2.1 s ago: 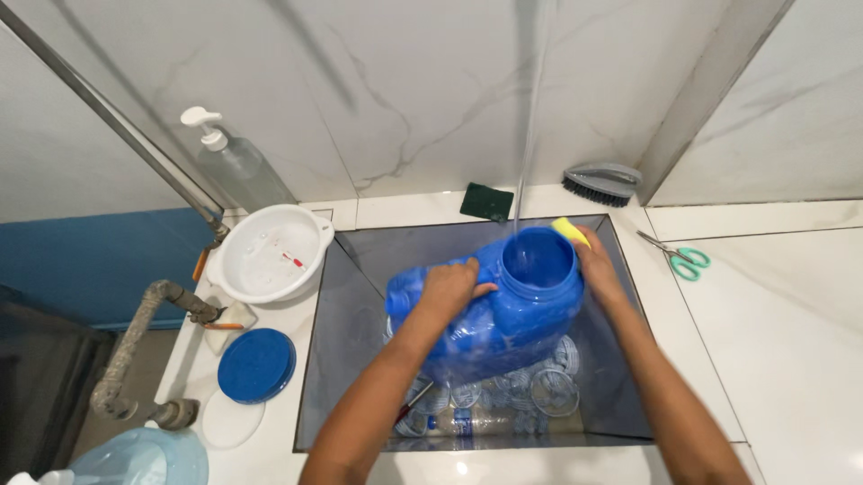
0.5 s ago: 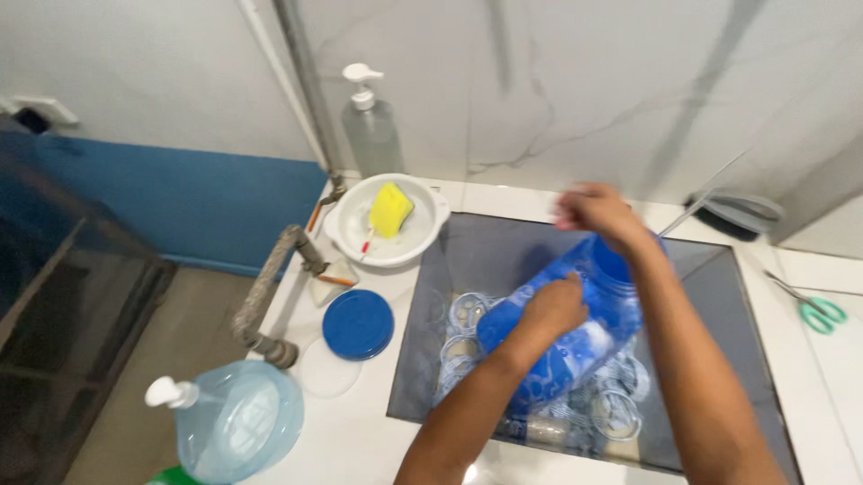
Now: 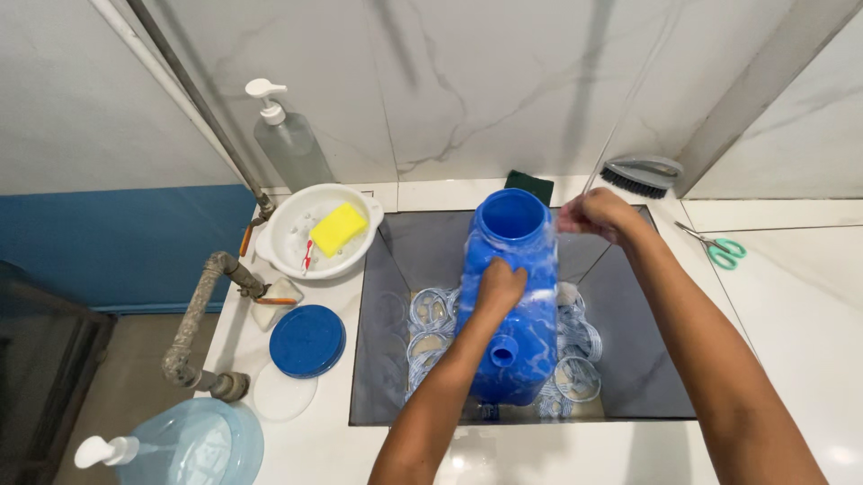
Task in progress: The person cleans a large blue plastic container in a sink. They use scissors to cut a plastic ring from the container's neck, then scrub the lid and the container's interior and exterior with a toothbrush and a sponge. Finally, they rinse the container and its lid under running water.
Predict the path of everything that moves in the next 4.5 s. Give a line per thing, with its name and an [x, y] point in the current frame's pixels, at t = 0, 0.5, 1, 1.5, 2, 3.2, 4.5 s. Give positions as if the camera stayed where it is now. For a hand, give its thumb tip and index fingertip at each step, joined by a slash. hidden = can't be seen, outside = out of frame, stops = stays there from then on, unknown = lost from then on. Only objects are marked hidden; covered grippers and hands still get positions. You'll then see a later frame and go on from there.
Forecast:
large blue plastic container: [510, 303] [522, 302] [537, 290] [570, 285] [551, 296] [402, 302] [398, 339]
green-handled scissors: [716, 247] [716, 247] [716, 247] [716, 247] [716, 247] [621, 284] [632, 313]
left hand: [521, 268]/[506, 271] [530, 285]/[511, 280] [545, 253]/[525, 240] [577, 238]/[579, 211] [557, 256]/[535, 245] [282, 281]/[268, 274] [248, 287]/[246, 293]
right hand: [574, 204]/[564, 211] [573, 179]/[559, 189] [573, 183]/[563, 198] [577, 192]/[563, 202] [573, 196]/[566, 205] [618, 299]/[612, 276] [626, 331]/[617, 317]

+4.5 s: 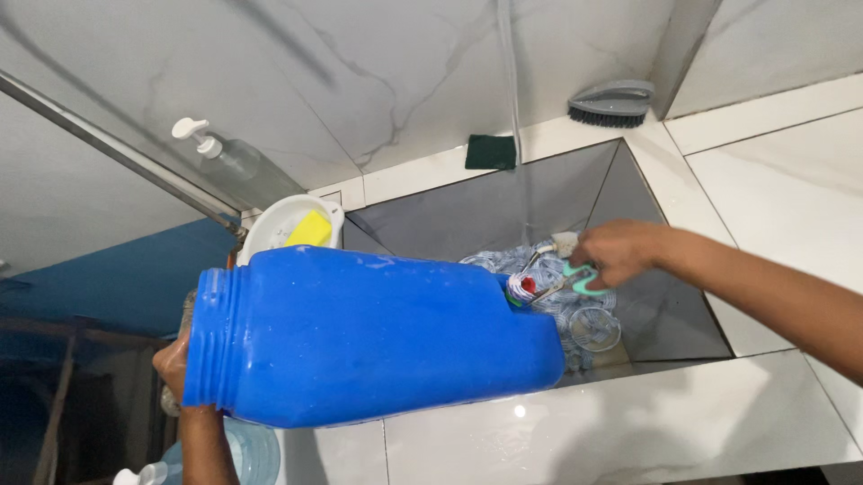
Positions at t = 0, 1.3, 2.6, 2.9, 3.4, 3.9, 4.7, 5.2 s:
large blue plastic container: [371, 337] [421, 330] [470, 303] [492, 285] [521, 262] [530, 262] [524, 261] [474, 286]
green-handled scissors: [572, 279] [512, 227] [680, 173] stops
left hand: [210, 322]/[211, 327] [306, 364]/[294, 365] [396, 316]/[384, 311] [462, 273]/[439, 262] [514, 215]/[491, 198] [516, 214]/[502, 194] [515, 197]/[499, 203] [397, 294]/[413, 300]
right hand: [593, 289]/[586, 274] [515, 242]/[525, 242] [505, 177]/[500, 193] [511, 158]/[502, 166] [510, 143]/[511, 157] [505, 133]/[496, 143] [518, 163]/[515, 151] [472, 232]/[454, 183]

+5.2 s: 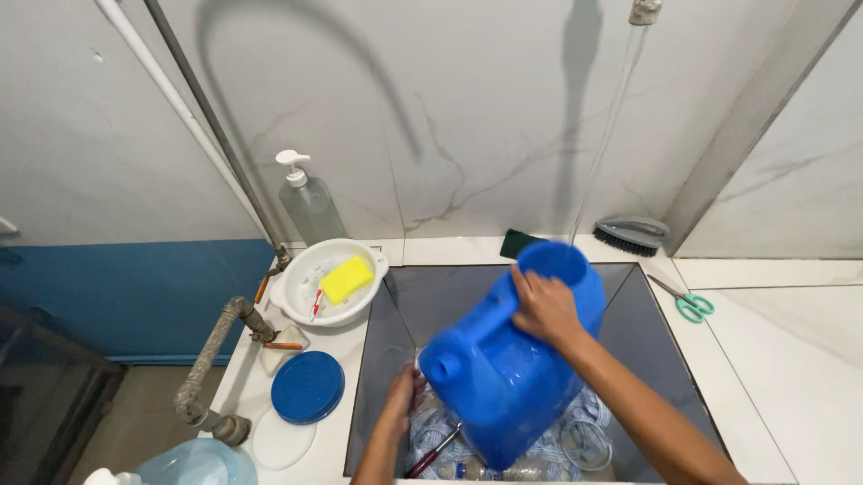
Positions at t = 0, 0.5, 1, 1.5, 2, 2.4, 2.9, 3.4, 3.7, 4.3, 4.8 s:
large blue plastic container: [512, 357] [504, 342] [459, 328] [441, 309] [439, 287] [472, 314] [555, 280] [520, 308] [523, 348] [536, 351] [553, 344]
left hand: [414, 357]/[424, 367] [364, 391]/[401, 401] [309, 388]/[334, 389] [276, 387]/[304, 386] [268, 372]/[297, 364] [309, 342]/[334, 333] [612, 208]/[595, 167] [431, 236]/[412, 221] [519, 327]/[500, 313] [534, 293]/[523, 285] [549, 293]/[536, 281]
right hand: [518, 307]/[514, 261] [545, 208]/[569, 199] [546, 205]/[565, 201] [546, 197]/[564, 196] [547, 190]/[564, 192] [568, 271]/[577, 241] [564, 333]/[581, 303] [632, 327]/[640, 307] [528, 305]/[530, 270] [552, 248]/[543, 256] [551, 226]/[541, 239]

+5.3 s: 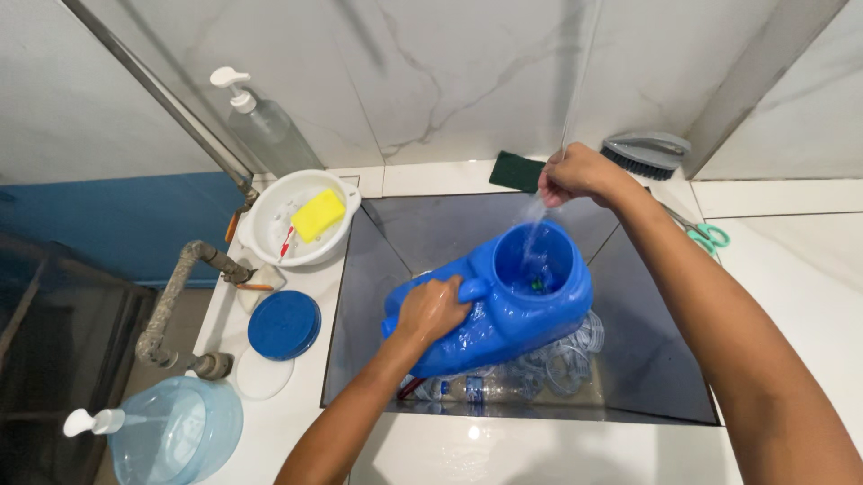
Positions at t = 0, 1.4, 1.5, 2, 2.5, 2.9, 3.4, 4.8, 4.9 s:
large blue plastic container: [492, 303] [483, 305] [496, 299] [547, 282] [517, 288] [495, 167] [563, 223] [691, 208] [765, 224]
left hand: [466, 299]/[456, 293] [450, 290]/[435, 268] [474, 283]/[458, 263] [542, 243]/[525, 236] [394, 293]/[396, 290] [328, 316]/[345, 312] [368, 271]/[403, 260] [529, 353]/[521, 301] [571, 362]/[567, 307]
right hand: [552, 175]/[545, 189] [547, 171]/[540, 185] [545, 165]/[540, 179] [557, 206]/[554, 201] [503, 253]/[517, 217] [549, 114]/[565, 98] [490, 297]/[498, 281] [808, 385]/[789, 356] outside

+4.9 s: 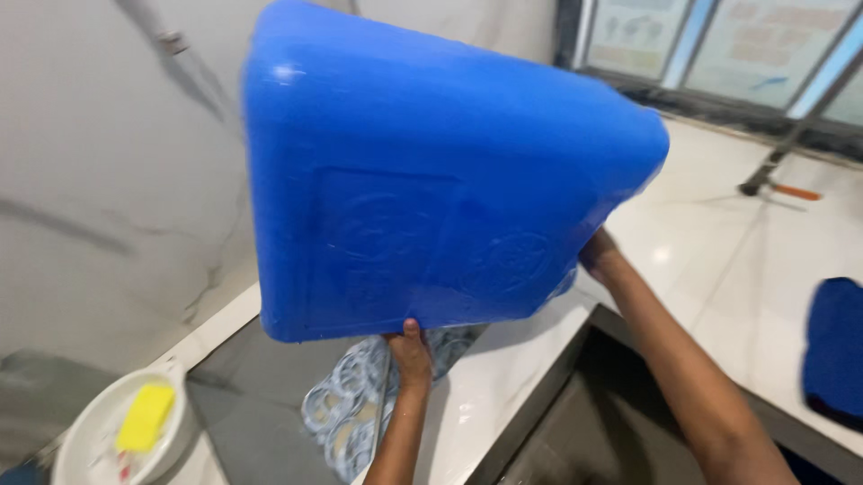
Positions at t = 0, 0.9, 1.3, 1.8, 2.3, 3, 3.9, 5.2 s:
large blue plastic container: [438, 182] [749, 155] [740, 153] [756, 159] stops
large round blue lid: outside outside outside outside outside outside [339, 281] [332, 248]
left hand: [410, 325]/[390, 302] [697, 248]/[790, 262] [698, 244]/[792, 268] [651, 265]/[679, 275] [421, 313]/[426, 305] outside [311, 285]/[351, 271] [320, 294]/[306, 280]
right hand: [582, 214]/[567, 210] outside [845, 168]/[794, 165] outside [502, 302]/[491, 303] [350, 252]/[350, 260] [319, 246]/[321, 258] [357, 271]/[337, 272]

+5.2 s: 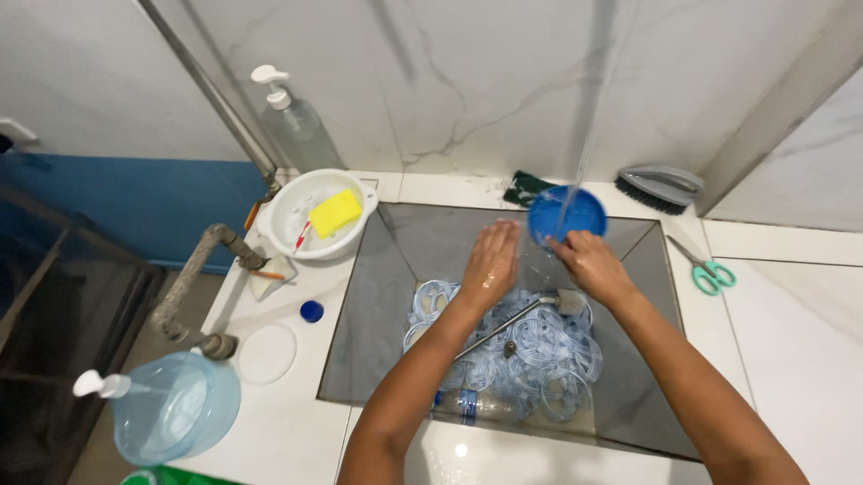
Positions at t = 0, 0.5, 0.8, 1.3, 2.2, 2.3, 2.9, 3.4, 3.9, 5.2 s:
large round blue lid: [566, 220] [553, 234] [565, 217] [590, 243] [562, 231] [547, 232] [587, 257] [684, 399] outside outside
round white plastic lid liner: [267, 353] [267, 353] [267, 353] [267, 353] [267, 353] [272, 344] [548, 257] [540, 277] outside outside
small dark blue cap: [311, 311] [324, 298] [331, 290] [552, 242] [299, 346] [269, 359] [527, 254] [543, 256] [805, 456] hidden
left hand: [514, 254]/[515, 230] [328, 306]/[324, 287] [348, 294]/[345, 284] [553, 233]/[548, 221] [320, 341]/[307, 334] [301, 360]/[290, 359] [540, 239]/[545, 240] [552, 260]/[544, 256] [812, 422]/[810, 427] unknown
right hand: [566, 262]/[547, 243] [553, 270]/[537, 256] [556, 258]/[542, 242] [608, 232]/[609, 217] [555, 266]/[542, 255] [556, 265]/[542, 256] [624, 249]/[621, 239] [738, 389]/[725, 387] outside outside

